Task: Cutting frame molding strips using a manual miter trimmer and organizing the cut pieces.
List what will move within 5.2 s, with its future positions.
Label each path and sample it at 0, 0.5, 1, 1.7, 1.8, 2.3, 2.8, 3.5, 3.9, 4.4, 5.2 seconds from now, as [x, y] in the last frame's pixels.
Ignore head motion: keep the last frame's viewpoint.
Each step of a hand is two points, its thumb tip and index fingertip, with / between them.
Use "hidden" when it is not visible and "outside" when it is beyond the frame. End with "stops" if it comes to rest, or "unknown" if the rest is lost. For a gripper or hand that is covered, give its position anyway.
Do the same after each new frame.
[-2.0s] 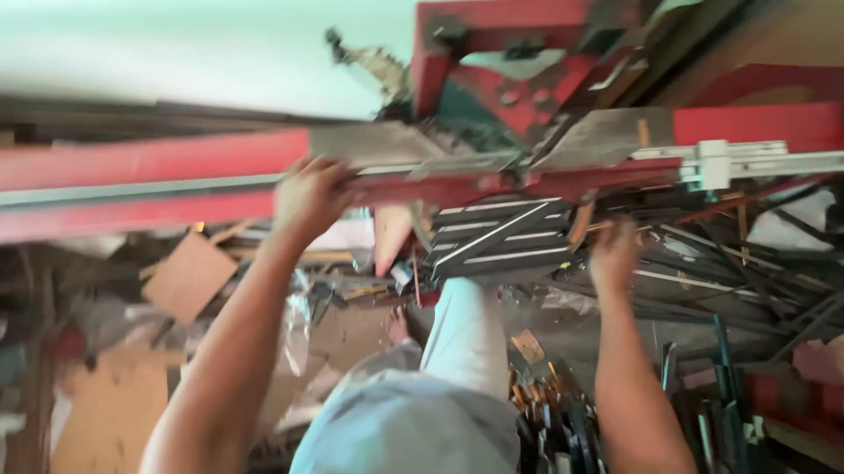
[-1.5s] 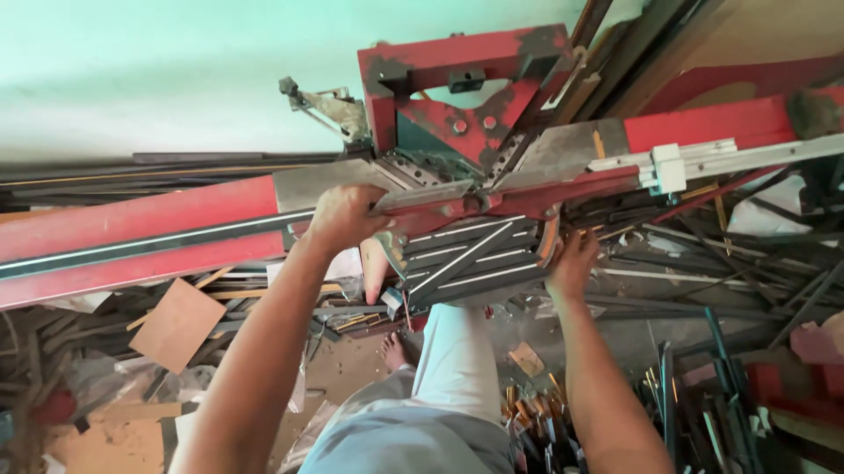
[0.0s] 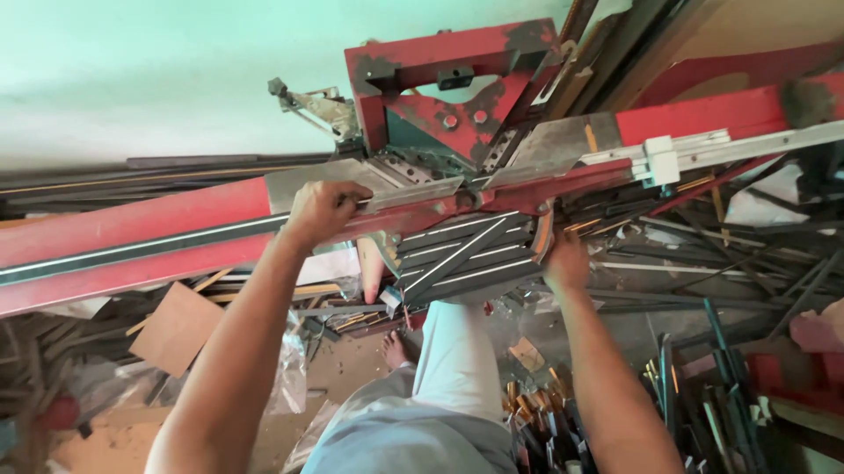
long black molding strip with white line: [257, 226] [269, 222] [270, 222] [284, 224] [277, 220] [225, 233] [215, 236] [218, 231] [217, 235] [222, 235] [224, 236]
short black mitered molding piece: hidden hidden hidden hidden hidden [536, 173] [540, 168] [548, 160] [474, 274] [455, 278] [459, 276]
trimmer lever with red ball knob: [564, 253] [551, 279] [556, 271] [565, 251] stops
left hand: [359, 201]/[364, 192] [377, 225]/[358, 216] [373, 224]/[355, 214] [375, 227]/[358, 218] [376, 226]/[361, 213] [380, 223]/[362, 213] [382, 223]/[364, 213] [383, 221]/[365, 209] [383, 222]/[365, 211] [384, 222]/[364, 211] [369, 228]/[357, 216]
right hand: [542, 244]/[554, 231] [531, 272]/[534, 267] [534, 264]/[544, 261] [537, 250]/[548, 240] [543, 232]/[551, 238] [544, 137]/[567, 136] [581, 131]/[574, 151] [576, 131]/[573, 135] [481, 244]/[489, 246] [454, 245]/[453, 219] [439, 305]/[463, 247]

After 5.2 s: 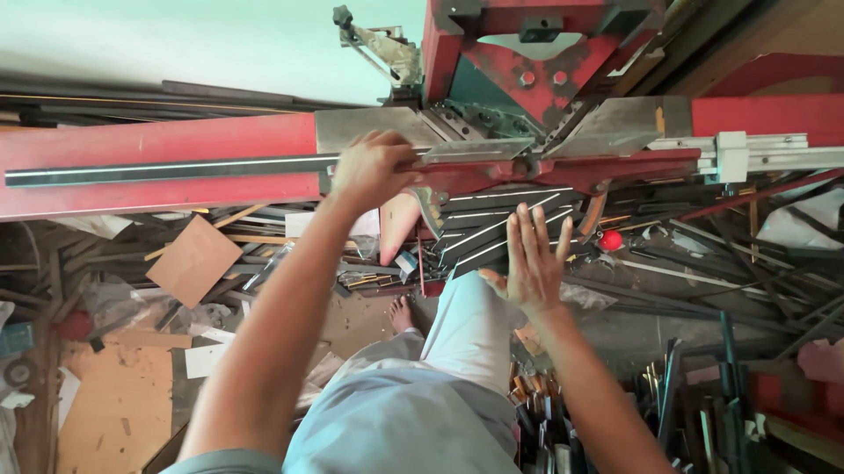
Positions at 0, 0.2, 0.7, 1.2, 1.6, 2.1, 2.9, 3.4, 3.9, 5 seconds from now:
long black molding strip with white line: [270, 166] [272, 166] [329, 163] [351, 164] [373, 163] [406, 159] [408, 164] [412, 164] [360, 163] [346, 169]
short black mitered molding piece: hidden hidden hidden hidden hidden hidden hidden hidden [599, 156] [503, 232]
trimmer lever with red ball knob: [611, 240] [611, 240] [611, 240] [611, 240] [611, 240] [600, 268] [602, 264] [606, 256] [611, 246] [611, 246]
left hand: [418, 180]/[407, 167] [364, 184]/[355, 165] [452, 179]/[445, 147] [427, 177]/[421, 164] [438, 179]/[429, 155] [445, 180]/[434, 157] [440, 183]/[428, 166] [441, 184]/[427, 167] [445, 182]/[430, 162] [440, 189]/[425, 170]
right hand: [479, 271]/[512, 215] [474, 268]/[508, 217] [472, 269]/[503, 218] [476, 270]/[505, 218] [488, 272]/[527, 218] [590, 243]/[588, 253] [592, 236]/[588, 252] [599, 230]/[591, 245] [677, 160]/[690, 167] [519, 218]/[542, 214]

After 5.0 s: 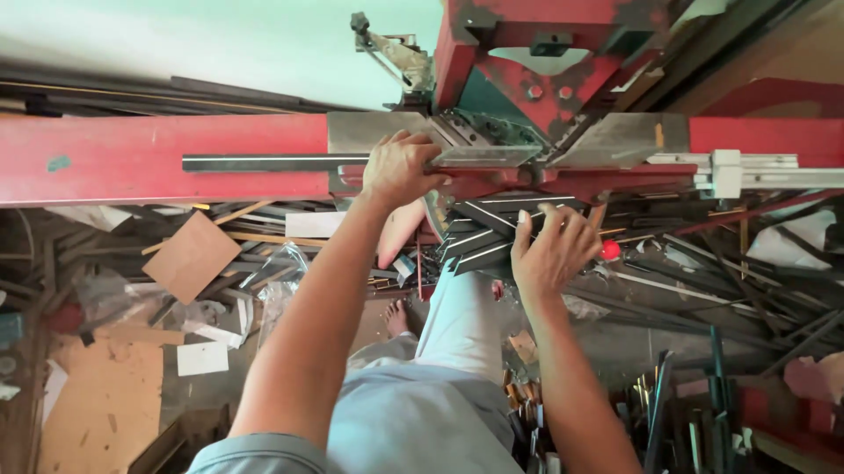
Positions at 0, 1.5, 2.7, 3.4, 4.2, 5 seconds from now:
long black molding strip with white line: [356, 161] [498, 159] [496, 161] [443, 155] [434, 164] [605, 153]
short black mitered molding piece: hidden hidden hidden [590, 161] [610, 168] [544, 196]
left hand: [447, 184]/[433, 164] [443, 180]/[435, 159] [441, 183]/[435, 163] [446, 175]/[439, 152] [376, 185]/[368, 155] [434, 172]/[433, 129]
right hand: [523, 214]/[546, 211] [606, 250]/[669, 240] [599, 224]/[596, 243] [621, 118]/[633, 123] [669, 178]/[649, 200] [675, 120]/[672, 113]

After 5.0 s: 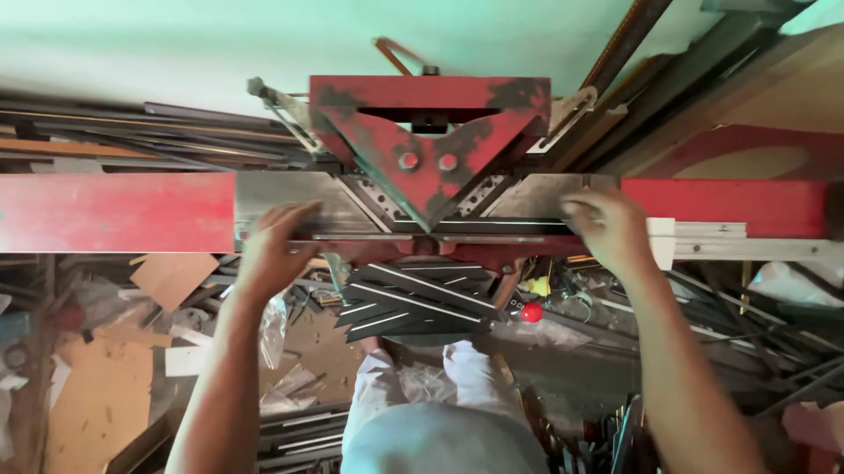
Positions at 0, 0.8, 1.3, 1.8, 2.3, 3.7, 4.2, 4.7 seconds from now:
long black molding strip with white line: [508, 225] [482, 224] [477, 222] [464, 210] [493, 213] [493, 206] [500, 197] [583, 192]
trimmer lever with red ball knob: [531, 312] hidden hidden [515, 319] [527, 340] [553, 299] [545, 286] [522, 286]
left hand: [319, 244]/[316, 202] [554, 262]/[552, 226] [545, 239]/[536, 222] [546, 222]/[542, 206] [549, 219]/[535, 202] [540, 232]/[529, 210] [551, 232]/[542, 199] [609, 191]/[608, 174]
right hand: [579, 197]/[578, 188] [552, 218]/[553, 214] [608, 234]/[620, 238] [477, 305]/[483, 285] [470, 312]/[480, 291] [514, 306]/[521, 289] [513, 291]/[520, 279] [511, 300]/[526, 281]

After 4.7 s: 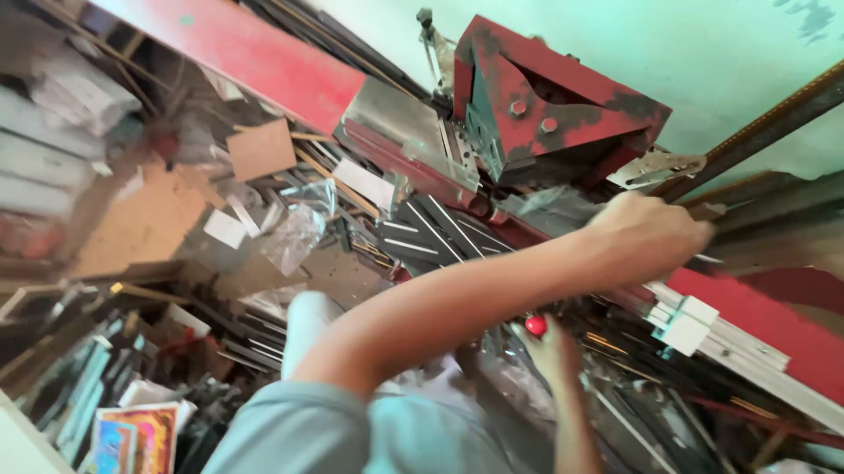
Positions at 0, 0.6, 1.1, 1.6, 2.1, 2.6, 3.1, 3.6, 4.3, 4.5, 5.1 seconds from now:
long black molding strip with white line: [646, 244] [384, 314] [400, 320] [390, 317] hidden hidden hidden hidden hidden hidden hidden
bunch of cut black molding pieces: [439, 240] [439, 240] [439, 240] [439, 240] [407, 310] [396, 306] [380, 318] [395, 321] [388, 314] [380, 322] [400, 321]
left hand: [672, 253]/[679, 240] [350, 267]/[373, 265] [376, 277]/[399, 270] [383, 301]/[386, 277] [386, 296]/[394, 274] [342, 298]/[380, 273] [368, 307]/[369, 300] [382, 306]/[384, 300] [355, 311]/[386, 294] [369, 308]/[382, 299] [383, 303]/[393, 295]
right hand: [519, 329]/[542, 322] [456, 299]/[452, 268] [429, 317]/[423, 293] [461, 282]/[470, 249] [473, 270]/[472, 234] [434, 318]/[434, 292] [389, 326]/[390, 291] [439, 307]/[427, 276] [411, 329]/[404, 294] [381, 350]/[383, 306] [444, 282]/[444, 247]

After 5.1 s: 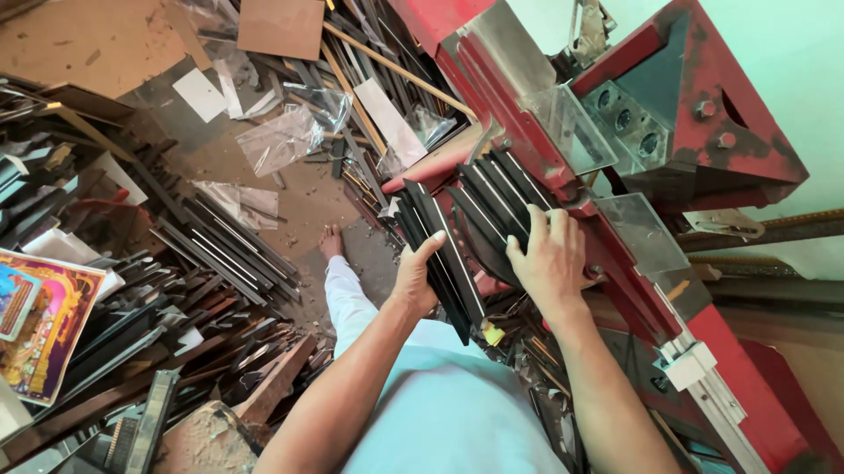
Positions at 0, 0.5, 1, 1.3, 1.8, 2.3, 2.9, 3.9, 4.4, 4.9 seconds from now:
bunch of cut black molding pieces: [439, 261] [449, 255] [447, 257] [431, 257] [437, 262] [425, 252] [424, 253] [383, 253] [250, 173] [50, 31]
left hand: [442, 236]/[448, 232] [450, 234]/[454, 230] [436, 229]/[448, 229] [427, 239]/[433, 232] [425, 236]/[434, 233] [409, 238]/[433, 227] [389, 231]/[435, 220] [356, 215]/[396, 211] [204, 135]/[246, 134] outside/[38, 6]
right hand: [512, 240]/[532, 205] [519, 233]/[531, 212] [519, 234]/[527, 205] [445, 296]/[450, 263] [484, 270]/[501, 233] [435, 283]/[463, 236] [532, 217]/[550, 188] [563, 214]/[594, 204] [283, 176]/[288, 142] [81, 102]/[104, 48]

